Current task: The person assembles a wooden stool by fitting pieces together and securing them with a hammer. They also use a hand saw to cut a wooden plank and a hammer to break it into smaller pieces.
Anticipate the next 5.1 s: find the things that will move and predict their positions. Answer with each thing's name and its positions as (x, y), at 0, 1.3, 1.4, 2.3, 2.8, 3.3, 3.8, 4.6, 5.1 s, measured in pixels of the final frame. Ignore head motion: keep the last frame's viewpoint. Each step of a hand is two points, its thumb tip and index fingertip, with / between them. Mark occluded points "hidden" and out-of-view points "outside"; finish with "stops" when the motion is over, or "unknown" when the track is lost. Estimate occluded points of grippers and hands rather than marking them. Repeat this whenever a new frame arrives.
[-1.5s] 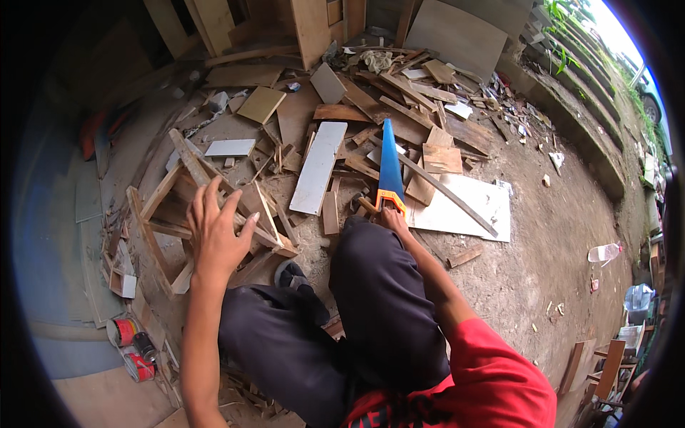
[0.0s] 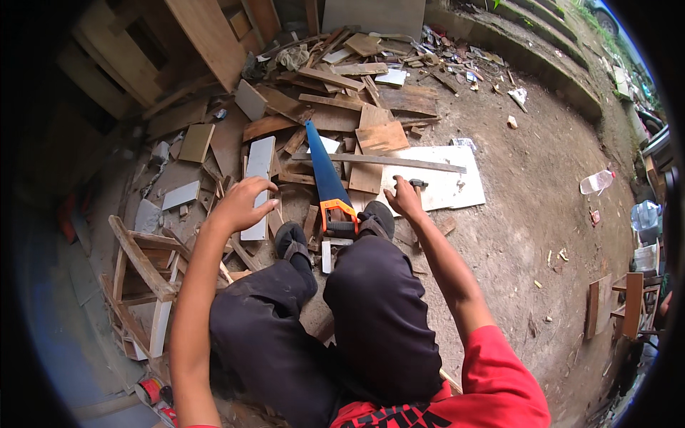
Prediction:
claw hammer with wooden handle: (412, 190) (366, 153) (366, 153) (366, 153) (366, 153) (366, 153) (396, 170) (300, 147) (294, 132)
hand saw with orange handle: (329, 182) (354, 177) (361, 179) (351, 182) stops
plywood panel with yellow stain: (368, 160) (382, 126) (384, 128) (388, 137) (317, 168) (284, 164) (316, 177) (315, 179) (328, 142)
light brown wooden leg: (305, 180) (318, 129) (336, 92) (356, 85) (292, 115) (234, 123) (275, 148) (277, 148) (272, 138)
dark brown wooden leg: hidden hidden (383, 77) (462, 186) (400, 173) (357, 138) (361, 149) (379, 149) (374, 95)
long thin pale wooden strip: (380, 160) (358, 123) (366, 110) (391, 141) (358, 141) (388, 150) stops
small orange and white wooden board: (382, 137) (390, 117) (392, 118) (419, 127) (410, 144) stops
left hand: (275, 203)/(272, 191) (303, 174)/(289, 162) (306, 174)/(293, 162) (346, 179)/(334, 161) (282, 164)/(295, 164) (236, 165)/(247, 161) (295, 197)/(300, 213) (289, 135)/(283, 144) (280, 126)/(278, 133)
right hand: (385, 192)/(396, 178) (380, 161)/(388, 150) (391, 134)/(390, 145) (438, 162)/(403, 155) (367, 179)/(340, 197) (424, 186)/(424, 189) (426, 223)/(433, 226) (344, 199)/(351, 214) (343, 189)/(346, 202)

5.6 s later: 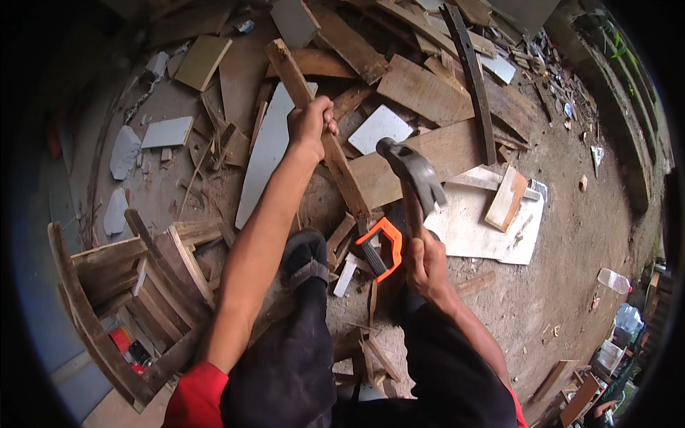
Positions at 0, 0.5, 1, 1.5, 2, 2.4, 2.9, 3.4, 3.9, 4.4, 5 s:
claw hammer with wooden handle: (413, 198) (421, 211) (408, 212) (440, 208) (429, 203) (431, 205) (444, 206) (419, 213) (462, 247) stops
plywood panel with yellow stain: (417, 163) (414, 160) (407, 166) (404, 176) (400, 177) (400, 176) (400, 176) (400, 176) (398, 175) (393, 179) (390, 158)
light brown wooden leg: (319, 128) (307, 141) (302, 163) (312, 177) (312, 178) (310, 176) (310, 176) (310, 176) (312, 177) (298, 169) (283, 177)
dark brown wooden leg: (474, 83) (467, 72) (430, 87) (430, 106) (428, 107) (430, 110) (430, 110) (430, 110) (433, 112) (431, 110) (406, 73)
left hand: (332, 101)/(326, 109) (314, 113)/(308, 121) (303, 136)/(297, 142) (291, 142)/(280, 134) (337, 195)/(330, 185) (339, 221)/(337, 189) (340, 229)/(351, 202) (383, 216)/(387, 182) (301, 156)/(281, 143) (332, 182)/(329, 186) (311, 175)/(318, 176)
right hand: (415, 237)/(407, 248) (418, 245)/(409, 250) (400, 241)/(404, 249) (432, 233)/(444, 222) (421, 242)/(436, 240) (428, 241)/(438, 239) (428, 238)/(427, 251) (420, 248)/(428, 250) (421, 198)/(445, 175) (406, 158)/(425, 135) (368, 236)/(364, 202)

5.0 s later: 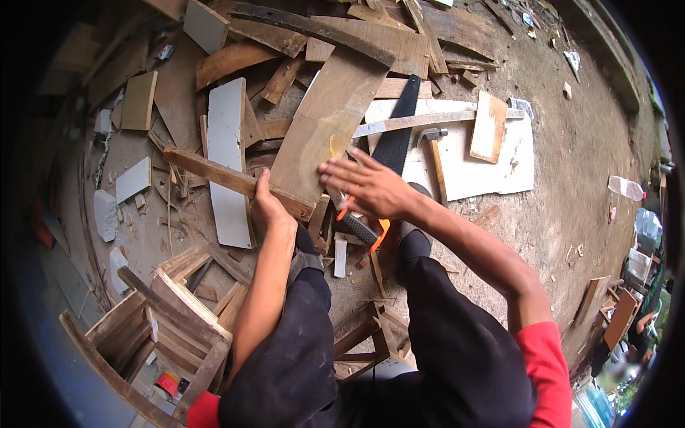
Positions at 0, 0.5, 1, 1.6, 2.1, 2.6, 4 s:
claw hammer with wooden handle: (438, 160) (438, 160) (438, 160) (438, 160) (438, 160) hidden (431, 174)
plywood panel with yellow stain: (330, 123) (361, 143) (379, 157) (416, 93) (504, 327) (549, 395) (406, 329)
light brown wooden leg: (239, 182) (243, 145) (278, 105) (225, 39) (43, 207) (376, 427) (510, 198)
dark brown wooden leg: (316, 29) (403, 30) (462, 88) (467, 11) hidden hidden (345, 376)
left hand: (265, 169)/(276, 165) (281, 156)/(283, 156) (294, 155)/(255, 134) (312, 205)/(301, 205) (89, 265)/(90, 183) unknown
right hand: (341, 210)/(325, 177) (405, 99)/(406, 71) (447, 103)/(448, 114) (461, 92)/(481, 97) (653, 180)/(641, 180) unknown

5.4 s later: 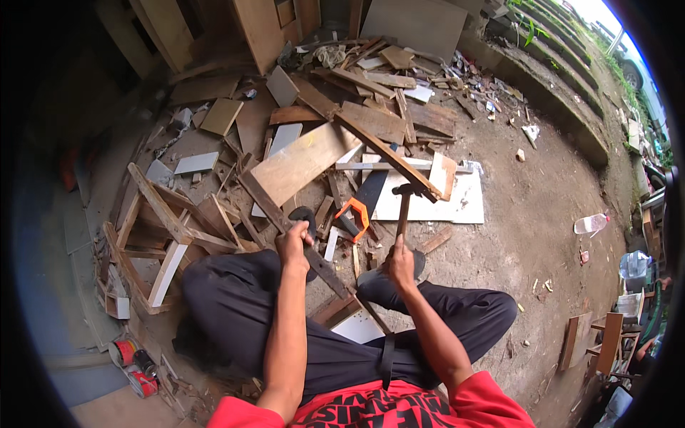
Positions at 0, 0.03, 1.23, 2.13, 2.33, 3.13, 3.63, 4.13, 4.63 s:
claw hammer with wooden handle: (404, 214) (403, 212) hidden (438, 209) (438, 209) (438, 209) (438, 209) (438, 209) hidden
plywood panel with yellow stain: (305, 160) (301, 160) (345, 144) (352, 162) (356, 165) (349, 169) (344, 168) (346, 176) (332, 165)
light brown wooden leg: (387, 153) (385, 154) (451, 160) (444, 176) (456, 211) (436, 189) (451, 218) (424, 198) (435, 205)
dark brown wooden leg: (294, 235) (293, 234) (255, 200) (290, 220) (282, 220) (292, 227) (274, 223) (291, 228) (284, 233)
left hand: (306, 221)/(303, 229) (305, 218)/(302, 226) (291, 220)/(277, 240) (312, 224)/(304, 233) (308, 225)/(297, 234) (312, 227)/(306, 235) (300, 225)/(290, 232) (306, 228)/(302, 235) (303, 225)/(295, 230)
right hand: (398, 231)/(389, 250) (401, 232)/(394, 251) (418, 171)/(428, 172) (415, 205)/(422, 209) (417, 214)/(416, 219) (412, 213)/(421, 211) (410, 216)/(410, 226) (403, 219)/(411, 223) (424, 208)/(446, 200)

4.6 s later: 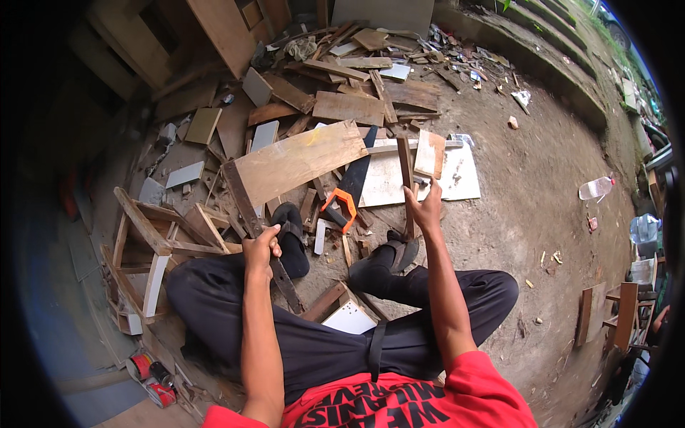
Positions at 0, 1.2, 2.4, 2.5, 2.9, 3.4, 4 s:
claw hammer with wooden handle: hidden (391, 180) (391, 160) (356, 217) (439, 118) (369, 227) (374, 221)
plywood panel with yellow stain: (300, 160) (342, 169) (380, 150) (373, 171) (393, 181) (407, 197) (404, 168)
light brown wooden leg: (407, 187) (362, 180) stops
dark brown wooden leg: (260, 235) (314, 229) (336, 210) (336, 239) (347, 230) (350, 241) (351, 238)
left hand: (278, 225)/(271, 231) (320, 210)/(319, 219) (342, 223)/(340, 230) (344, 232)/(342, 238) (357, 236)/(354, 244) (362, 247)/(360, 248) (362, 236)/(361, 238)
right hand: (409, 191)/(433, 180) (388, 213)/(393, 221) (394, 214)/(385, 225) (368, 232)/(377, 249) (445, 196)/(415, 214) (379, 251)/(381, 263) (386, 244)/(387, 254)

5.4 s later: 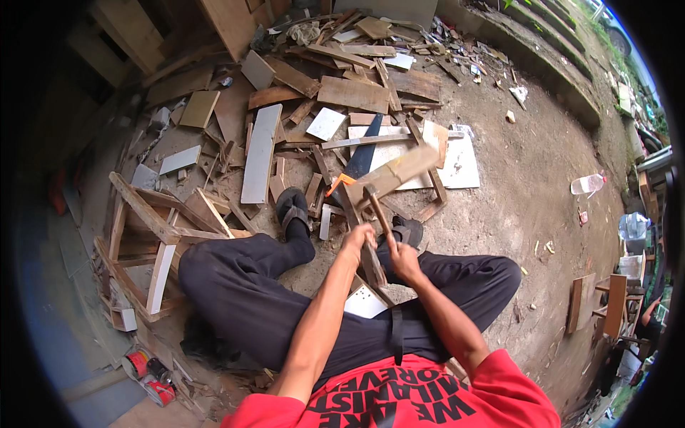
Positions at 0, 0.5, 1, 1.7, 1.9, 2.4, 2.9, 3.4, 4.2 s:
claw hammer with wooden handle: (381, 216) (498, 126) (436, 156) (451, 204) (445, 201) (450, 206) stops
plywood panel with yellow stain: (394, 173) (394, 165) (441, 138) (443, 140) (443, 140) (443, 138) (432, 129) (325, 190) (282, 223)
dark brown wooden leg: (361, 235) (353, 214) (336, 212) (354, 175) (373, 179) stops
left hand: (368, 221)/(366, 225) (367, 219)/(365, 225) (347, 211)/(348, 218) (365, 183)/(348, 177) (348, 188)/(341, 186) (344, 227)/(341, 226) (356, 204)/(354, 204) (284, 165)/(290, 163) (274, 214)/(283, 207)
right hand: (390, 236)/(393, 252) (460, 179)/(428, 176) (439, 188)/(436, 208) (448, 218)/(458, 224) (436, 200)/(454, 196) (418, 158)/(453, 162) (429, 160)/(426, 160) (374, 246)/(352, 219) (328, 257)/(344, 210)

